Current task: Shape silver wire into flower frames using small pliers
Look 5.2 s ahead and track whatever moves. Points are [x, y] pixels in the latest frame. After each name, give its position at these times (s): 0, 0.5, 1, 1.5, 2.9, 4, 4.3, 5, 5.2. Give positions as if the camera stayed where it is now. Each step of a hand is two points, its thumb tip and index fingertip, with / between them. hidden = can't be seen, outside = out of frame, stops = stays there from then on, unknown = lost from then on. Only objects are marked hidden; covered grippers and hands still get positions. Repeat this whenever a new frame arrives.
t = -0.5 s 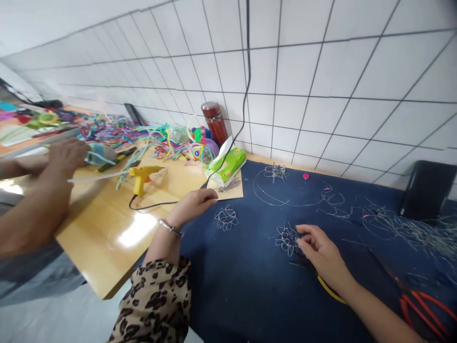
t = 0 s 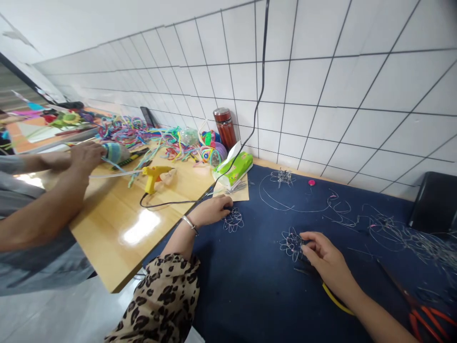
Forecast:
silver wire flower frame: [233, 220] [245, 227] [256, 240] [266, 239] [266, 241] [267, 241] [266, 242] [264, 238] [263, 236]
silver wire flower frame: [291, 244] [292, 244] [292, 244] [294, 242] [291, 241] [295, 248] [294, 249] [288, 252] [286, 253]
left hand: [228, 212]/[233, 208] [241, 218]/[246, 215] [253, 225]/[257, 228] [259, 225]/[261, 228] [260, 234]/[264, 228] [260, 228]/[265, 230] [261, 228]/[265, 231] [257, 226]/[263, 228] [256, 224]/[262, 225]
right hand: [306, 247]/[303, 237] [306, 247]/[303, 238] [321, 239]/[315, 234] [313, 245]/[306, 243] [304, 245]/[300, 241] [307, 247]/[301, 240] [302, 246]/[300, 247] [294, 247]/[287, 247] [298, 251]/[280, 247]

